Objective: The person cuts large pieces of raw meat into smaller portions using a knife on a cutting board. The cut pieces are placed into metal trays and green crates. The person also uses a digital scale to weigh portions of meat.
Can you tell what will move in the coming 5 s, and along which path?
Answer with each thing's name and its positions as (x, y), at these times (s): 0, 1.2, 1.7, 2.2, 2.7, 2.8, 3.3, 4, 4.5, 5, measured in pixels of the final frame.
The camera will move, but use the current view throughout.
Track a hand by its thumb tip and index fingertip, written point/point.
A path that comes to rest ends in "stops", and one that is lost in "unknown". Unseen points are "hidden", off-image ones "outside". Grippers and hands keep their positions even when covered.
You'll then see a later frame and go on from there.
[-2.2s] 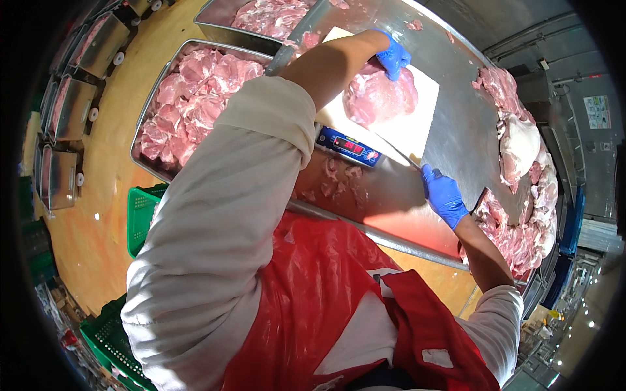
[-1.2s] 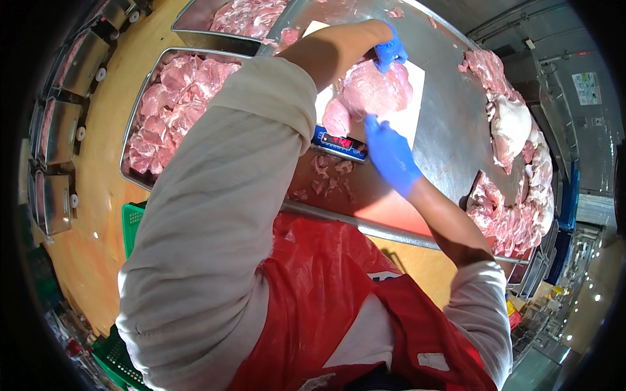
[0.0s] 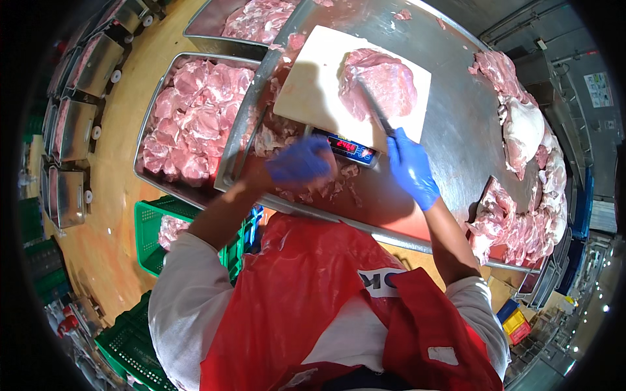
long knife with black handle: (381, 117) (420, 95) (433, 117) (354, 99) (374, 149) (393, 168) (330, 120) (363, 146) (409, 173) (407, 153)
rounded lean pink meat chunk: (379, 86) (386, 91) (360, 94) (366, 89) (362, 99) stops
small wedge of pink meat: hidden hidden hidden hidden hidden hidden (324, 133) (344, 150) (330, 196) hidden
left hand: (327, 156)/(325, 157) (371, 103)/(382, 69) (304, 80)/(309, 70) (326, 110)/(315, 103) (324, 123)/(317, 120) (323, 128)/(315, 126) (312, 135)/(308, 132) (351, 159)/(337, 139) (330, 188)/(331, 186) outside
right hand: (390, 140)/(392, 131) (418, 92)/(413, 97) (428, 120)/(417, 116) (358, 105)/(360, 106) (388, 160)/(392, 160) (403, 179)/(408, 178) (347, 130)/(350, 126) (382, 160)/(381, 154) (417, 179)/(416, 175) (408, 178)/(408, 176)

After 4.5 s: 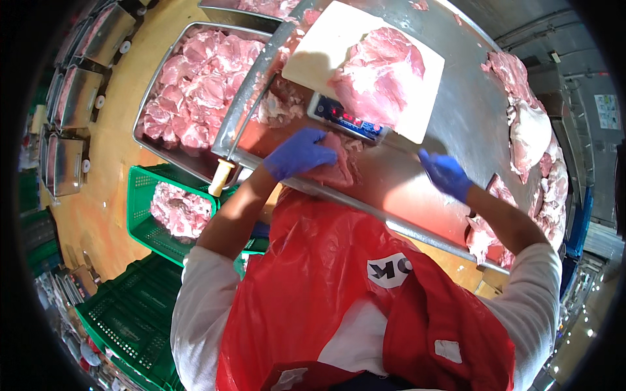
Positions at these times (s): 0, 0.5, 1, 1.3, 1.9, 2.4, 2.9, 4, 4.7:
long knife with black handle: (416, 155) (416, 133) (461, 124) (425, 57) (414, 58) (407, 58) (373, 59) (326, 87) (463, 270)
rounded lean pink meat chunk: (379, 75) (379, 75) (379, 75) (379, 67) (374, 55) (358, 53) (321, 73) (213, 75) hidden
left hand: (334, 154)/(335, 154) outside (346, 125)/(349, 117) (370, 85)/(369, 88) (364, 34)/(372, 28) (356, 40)/(360, 33) (279, 60)/(302, 43) (217, 112)/(219, 103) (446, 214)/(461, 211)
right hand: (423, 162)/(422, 158) (414, 158)/(414, 157) (453, 127)/(447, 129) (428, 41)/(420, 44) (414, 55)/(406, 54) (404, 53)/(394, 48) (368, 58)/(365, 45) (323, 95)/(316, 95) (458, 267)/(453, 265)

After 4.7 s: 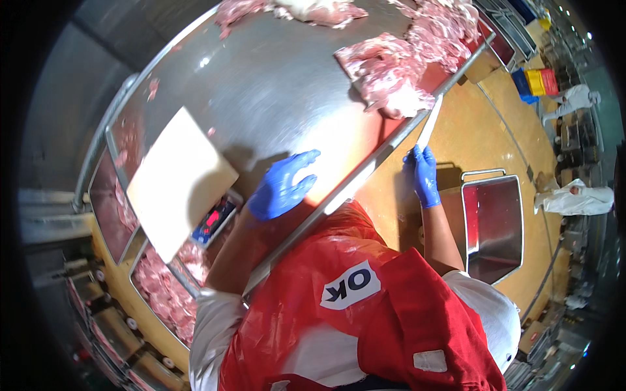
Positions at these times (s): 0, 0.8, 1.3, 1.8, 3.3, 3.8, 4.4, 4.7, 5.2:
long knife with black handle: (424, 139) (454, 144) (361, 94) (373, 112) (347, 134) (289, 98) (312, 123) (279, 112) (319, 139)
large marbled slab of raw meat: (385, 76) (380, 78) (338, 90) (321, 94) (316, 99) (317, 98) (315, 107) (316, 107) (316, 114)
left hand: (312, 177)/(317, 156) (353, 88)/(366, 84) (312, 97)/(299, 84) (302, 80)/(306, 75) (264, 123)/(261, 126) (281, 111)/(277, 115) (279, 119)/(269, 117) (271, 122)/(270, 128) (273, 142)/(272, 146)
right hand: (418, 145)/(414, 150) (449, 146)/(447, 149) (368, 107)/(368, 109) (362, 89)/(364, 92) (364, 137)/(362, 131) (298, 107)/(299, 103) (321, 131)/(324, 126) (292, 126)/(290, 118) (336, 148)/(337, 144)

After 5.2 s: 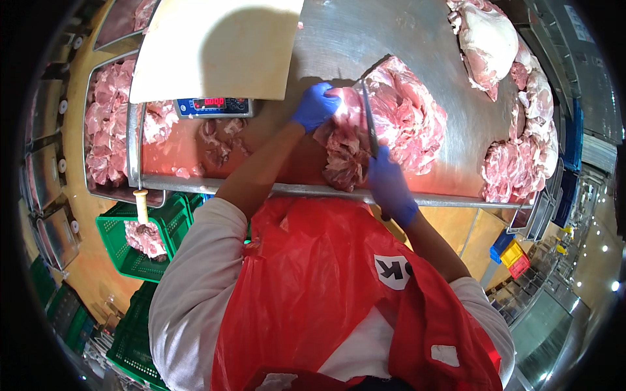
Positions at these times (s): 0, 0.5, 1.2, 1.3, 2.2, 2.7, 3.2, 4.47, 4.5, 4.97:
long knife with black handle: (373, 142) (371, 154) (396, 94) (388, 87) (371, 114) (376, 129) (383, 120) (378, 141) (379, 141) (389, 139)
large marbled slab of raw meat: (389, 119) (387, 119) (397, 116) (400, 111) (400, 113) (400, 113) (403, 115) (396, 118) (397, 117) (347, 150)
left hand: (336, 96)/(330, 96) (307, 84)/(304, 85) (354, 95)/(356, 94) (356, 87)/(358, 86) (351, 103)/(351, 103) (352, 110)/(351, 109) (354, 113)/(354, 111) (342, 111)/(344, 110) (346, 112)/(348, 111) (344, 132)/(346, 130)
right hand: (375, 163)/(379, 161) (376, 172)/(377, 161) (383, 105)/(394, 103) (376, 102)/(388, 98) (379, 130)/(383, 125) (375, 145)/(378, 136) (373, 139)/(381, 137) (373, 136)/(373, 131) (375, 140)/(375, 134) (394, 142)/(381, 137)

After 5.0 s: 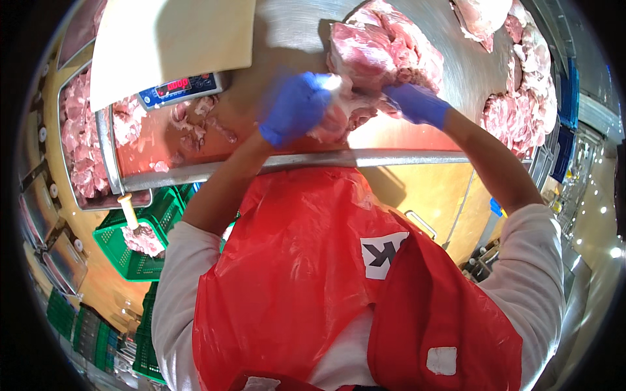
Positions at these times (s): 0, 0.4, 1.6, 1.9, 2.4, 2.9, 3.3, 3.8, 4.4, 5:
long knife with black handle: (379, 94) (351, 102) (410, 69) (411, 26) (406, 55) (401, 76) (420, 85) (433, 121) (397, 118) (388, 100)
large marbled slab of raw meat: (385, 53) (385, 53) (385, 53) (385, 53) (385, 53) (370, 90) (386, 78) (386, 96) (393, 93) (393, 93)
fatty white and pink meat cut: (337, 108) (328, 124) (187, 335) (231, 301) (241, 276) hidden hidden hidden hidden hidden
left hand: (326, 92)/(329, 89) (320, 107)/(332, 96) (191, 374)/(183, 371) (222, 320)/(222, 317) (308, 141)/(255, 114) (327, 48)/(300, 18) (358, 69)/(342, 56) (354, 73)/(342, 54) (363, 117)/(363, 70) (363, 80)/(367, 46)
right hand: (385, 97)/(370, 92) (367, 110)/(358, 106) (408, 71)/(402, 73) (408, 18)/(408, 34) (388, 33)/(377, 35) (398, 83)/(397, 89) (415, 94)/(413, 85) (426, 127)/(424, 133) (398, 141)/(402, 134) (384, 115)/(388, 107)

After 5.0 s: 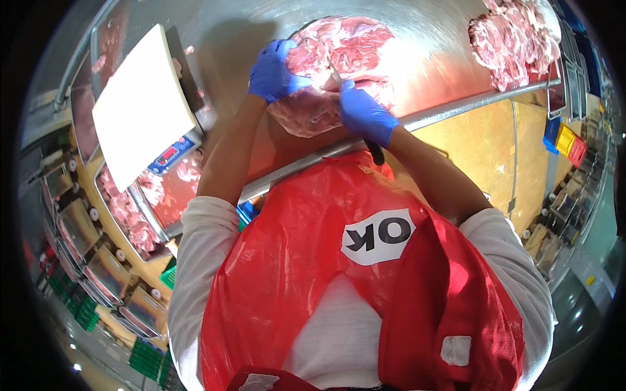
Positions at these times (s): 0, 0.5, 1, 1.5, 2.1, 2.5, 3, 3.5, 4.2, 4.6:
long knife with black handle: (340, 84) (379, 75) (336, 76) (332, 72) (382, 97) (333, 84) (289, 79) (301, 89) (322, 88) (360, 97)
large marbled slab of raw meat: (333, 74) (333, 74) (333, 74) (333, 74) (320, 98) (312, 101) (313, 97) (317, 83) (318, 73) (320, 76)
left hand: (309, 78)/(296, 46) (312, 79)/(309, 43) (314, 83)/(303, 53) (309, 74)/(295, 51) (283, 67)/(279, 51) (297, 80)/(295, 81) (288, 126)/(290, 115) (302, 130)/(295, 115) (309, 140)/(300, 124) (303, 141)/(298, 126)
right hand: (341, 100)/(345, 90) (378, 85)/(382, 82) (345, 100)/(349, 92) (334, 84)/(338, 79) (388, 116)/(395, 107) (333, 101)/(341, 91) (301, 92)/(304, 83) (330, 102)/(328, 96) (346, 97)/(345, 90) (376, 100)/(367, 96)

